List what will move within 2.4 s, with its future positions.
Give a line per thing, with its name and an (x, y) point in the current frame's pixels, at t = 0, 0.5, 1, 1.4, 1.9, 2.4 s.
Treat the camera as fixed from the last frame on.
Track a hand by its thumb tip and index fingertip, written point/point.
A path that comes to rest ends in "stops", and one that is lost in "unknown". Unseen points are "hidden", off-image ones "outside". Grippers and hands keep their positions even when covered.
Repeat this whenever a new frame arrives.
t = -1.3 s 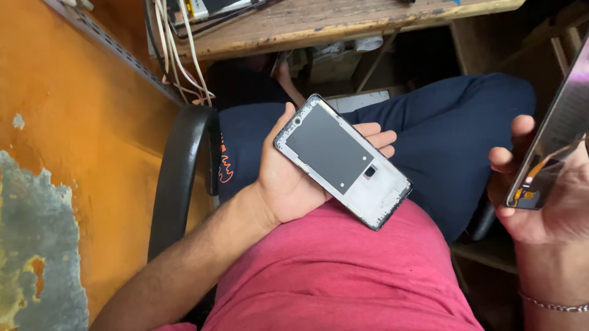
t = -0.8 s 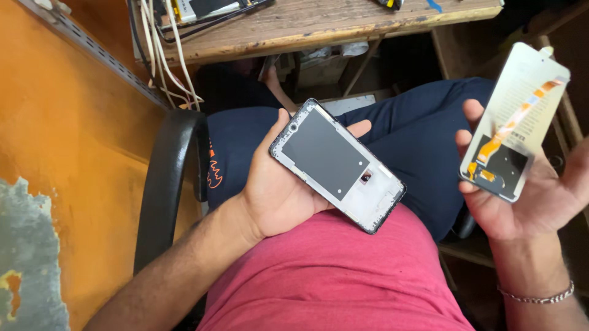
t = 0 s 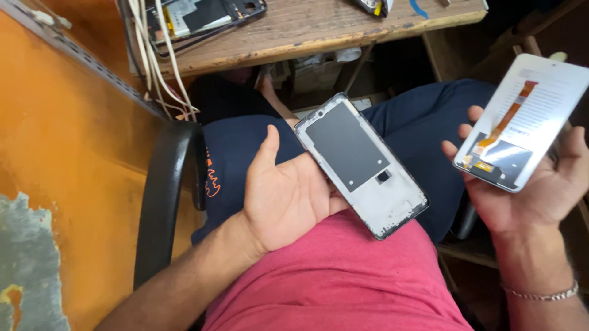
silver and black phone frame: (362, 165) (318, 110) (304, 106) (310, 112) (310, 113) (314, 115)
phone display panel with orange flex cable: (522, 120) (524, 137) (528, 162) (486, 103) (442, 109) (385, 103)
left hand: (267, 120)/(359, 136) (214, 91)/(320, 87) (195, 101)/(316, 87) (203, 110)/(327, 94) (204, 99)/(332, 89) (215, 106)/(343, 100)

